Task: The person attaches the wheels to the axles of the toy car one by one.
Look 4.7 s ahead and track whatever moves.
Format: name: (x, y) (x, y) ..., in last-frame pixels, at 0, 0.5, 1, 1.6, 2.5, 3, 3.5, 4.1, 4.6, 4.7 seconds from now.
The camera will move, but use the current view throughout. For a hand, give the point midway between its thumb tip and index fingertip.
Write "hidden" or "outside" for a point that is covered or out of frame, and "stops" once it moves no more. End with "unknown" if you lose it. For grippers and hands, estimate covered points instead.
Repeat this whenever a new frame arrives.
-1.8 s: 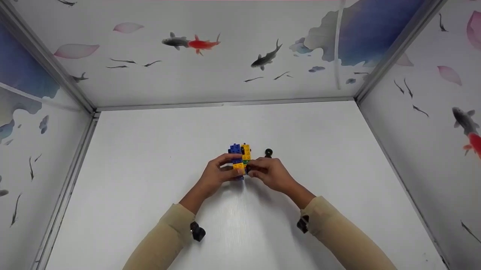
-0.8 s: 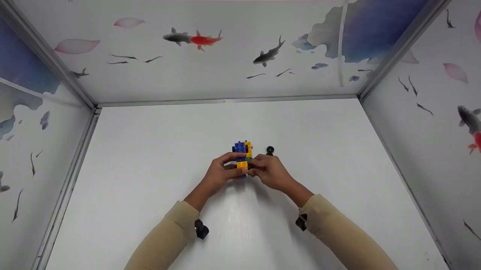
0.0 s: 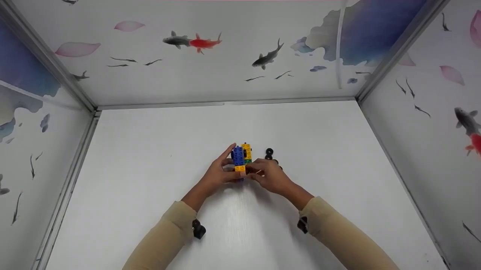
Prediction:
blue toy block car: (239, 161) (226, 158) (223, 160) (221, 158) (223, 150) stops
black toy wheel: (247, 170) (234, 168) (230, 169) (229, 168) (229, 168) (229, 168) (229, 168) hidden hidden hidden
left hand: (243, 158) (233, 156) (230, 158) (227, 156) (225, 157) (225, 156) (226, 156) (243, 150) (251, 154) (252, 154)
right hand: (249, 172) (254, 166) (252, 164) (250, 164) (249, 165) (251, 164) (248, 161) (248, 156) (251, 158) (251, 159)

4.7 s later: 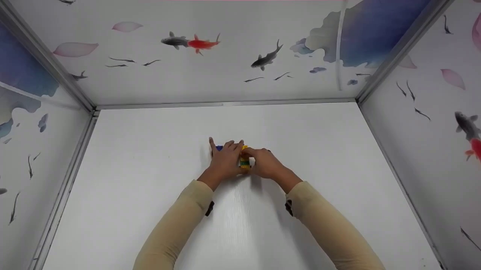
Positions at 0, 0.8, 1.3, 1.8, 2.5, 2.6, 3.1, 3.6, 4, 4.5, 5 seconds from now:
yellow and green toy block car: (245, 159) (243, 156) (241, 152) (240, 149) (237, 155) (237, 155) (236, 157) (236, 159) stops
black toy wheel: hidden (267, 154) hidden hidden (276, 154) (275, 153) (257, 150) (248, 149) stops
left hand: (250, 156) (253, 156) (252, 157) (252, 152) (246, 152) (246, 153) (243, 154) stops
right hand: (249, 161) (267, 155) (271, 157) (274, 157) (277, 156) (276, 154) (258, 152) (250, 151) stops

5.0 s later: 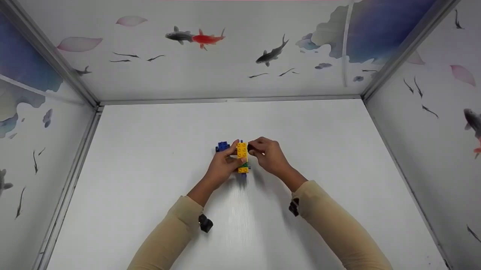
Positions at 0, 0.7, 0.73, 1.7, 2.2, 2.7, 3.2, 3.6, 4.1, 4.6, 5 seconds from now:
black toy wheel: (270, 157) (270, 157) (270, 157) (270, 157) (270, 157) (270, 157) (270, 158) (269, 160) (269, 155) (265, 156) (259, 160)
left hand: (246, 149) (249, 151) (249, 151) (254, 160) stops
right hand: (251, 149) (252, 150) (253, 150) (253, 152) (256, 151) (275, 157) (272, 161) (272, 162) (272, 157) (265, 158) (260, 163)

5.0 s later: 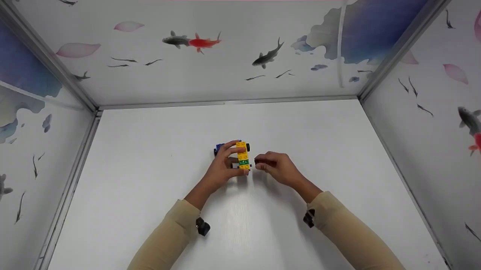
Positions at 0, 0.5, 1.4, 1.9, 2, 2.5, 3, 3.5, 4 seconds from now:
black toy wheel: (257, 161) (254, 165) (253, 165) (252, 165) (252, 165) (252, 166) (252, 167) (253, 169) (253, 173)
right hand: (258, 164) (256, 166) (254, 166) (254, 166) (254, 166) (253, 167) (253, 169) (253, 152) (249, 147)

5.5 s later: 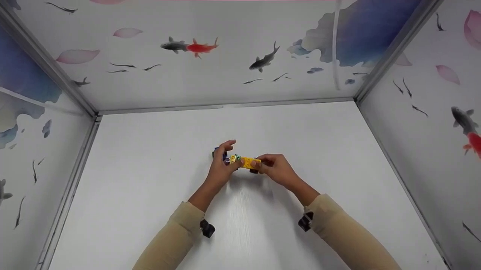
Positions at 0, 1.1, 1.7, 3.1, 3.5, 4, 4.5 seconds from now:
black toy wheel: (254, 171) (235, 172) (235, 172) hidden hidden hidden hidden
right hand: (255, 164) (247, 177) (248, 177) (271, 170) (276, 169) (275, 170) (269, 162)

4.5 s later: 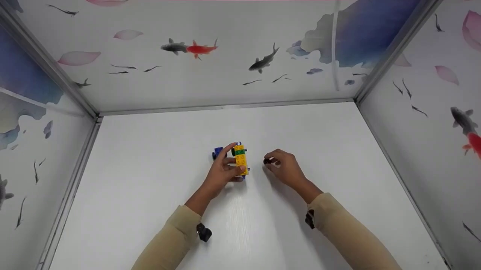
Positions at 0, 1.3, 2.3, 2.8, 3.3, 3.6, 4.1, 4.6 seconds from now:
black toy wheel: (267, 161) (250, 154) stops
left hand: (244, 155) (246, 158) (247, 160) (248, 162) (248, 160) (248, 159) (251, 162) (251, 163)
right hand: (269, 163) (253, 155) (253, 156) (253, 158) (253, 157) (254, 157) (270, 164) (277, 173)

